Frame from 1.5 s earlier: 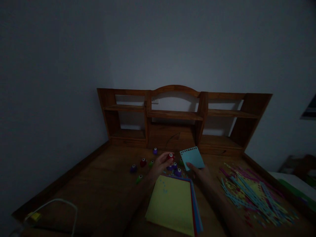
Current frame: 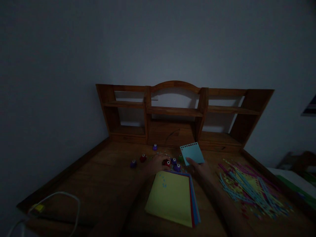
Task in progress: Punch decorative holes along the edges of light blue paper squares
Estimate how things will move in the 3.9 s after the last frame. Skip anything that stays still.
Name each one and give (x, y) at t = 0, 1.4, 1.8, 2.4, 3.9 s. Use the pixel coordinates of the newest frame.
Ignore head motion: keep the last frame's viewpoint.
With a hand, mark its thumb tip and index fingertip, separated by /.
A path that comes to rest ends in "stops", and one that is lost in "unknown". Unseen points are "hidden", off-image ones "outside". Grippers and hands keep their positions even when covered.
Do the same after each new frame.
light blue paper square: (192, 153) hidden (205, 152) (197, 151) (186, 157)
green craft punch: (181, 159) (181, 159) (182, 156) (171, 153) (175, 157)
left hand: (170, 169)/(172, 162) (174, 154)/(173, 152) (182, 158)/(187, 155) (169, 150)/(171, 150) (180, 164)/(177, 158)

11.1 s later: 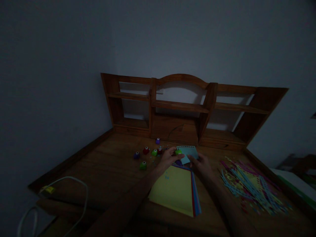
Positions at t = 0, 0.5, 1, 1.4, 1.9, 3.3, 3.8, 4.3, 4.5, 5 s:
light blue paper square: (188, 154) (187, 155) (187, 155) (187, 154) (190, 153) (195, 150) stops
green craft punch: (178, 152) (178, 152) (178, 152) (177, 152) (180, 154) (175, 149) (169, 149) (177, 153) stops
left hand: (185, 156)/(181, 153) (184, 157)/(181, 152) (184, 157)/(180, 154) (184, 156)/(180, 154) (186, 159)/(183, 155) (176, 146)/(178, 148) (167, 142)/(171, 154) (177, 149)/(178, 156) (184, 167)/(182, 168) (180, 156)/(180, 156)
right hand: (190, 156)/(190, 161) (190, 156)/(191, 161) (189, 156)/(190, 161) (188, 157)/(190, 162) (190, 156)/(190, 160) (195, 152)/(194, 153) stops

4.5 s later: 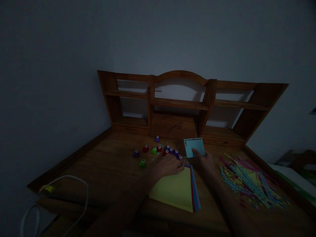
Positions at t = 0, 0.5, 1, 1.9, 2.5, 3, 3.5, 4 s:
light blue paper square: (194, 147) (194, 148) (194, 148) (194, 148) (205, 145) (212, 146) stops
green craft punch: (175, 152) (174, 152) (173, 153) (172, 149) (174, 146) (185, 148) (184, 151) hidden
left hand: (184, 164)/(182, 165) (179, 154)/(179, 154) (174, 146)/(175, 153) (171, 141)/(171, 151) (175, 146)/(176, 145) (187, 150)/(187, 148) (186, 153)/(186, 151) (195, 156)/(195, 148)
right hand: (194, 150)/(193, 151) (194, 151)/(193, 152) (194, 150)/(194, 152) (194, 150)/(194, 152) (203, 147)/(203, 149) (210, 148)/(209, 150) stops

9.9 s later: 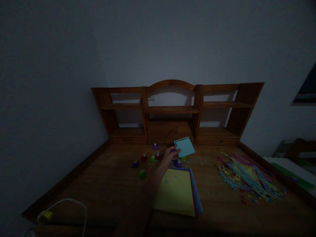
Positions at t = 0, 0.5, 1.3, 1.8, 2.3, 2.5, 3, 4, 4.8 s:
light blue paper square: (184, 147) (185, 147) (184, 147) (190, 151) stops
left hand: (181, 149)/(177, 153) (182, 150)/(178, 152) (181, 150)/(177, 153) (176, 149)/(178, 150) (175, 148)/(178, 148) (173, 145)/(178, 146) (176, 148)/(176, 147) (183, 156)/(179, 150) (184, 158)/(181, 150)

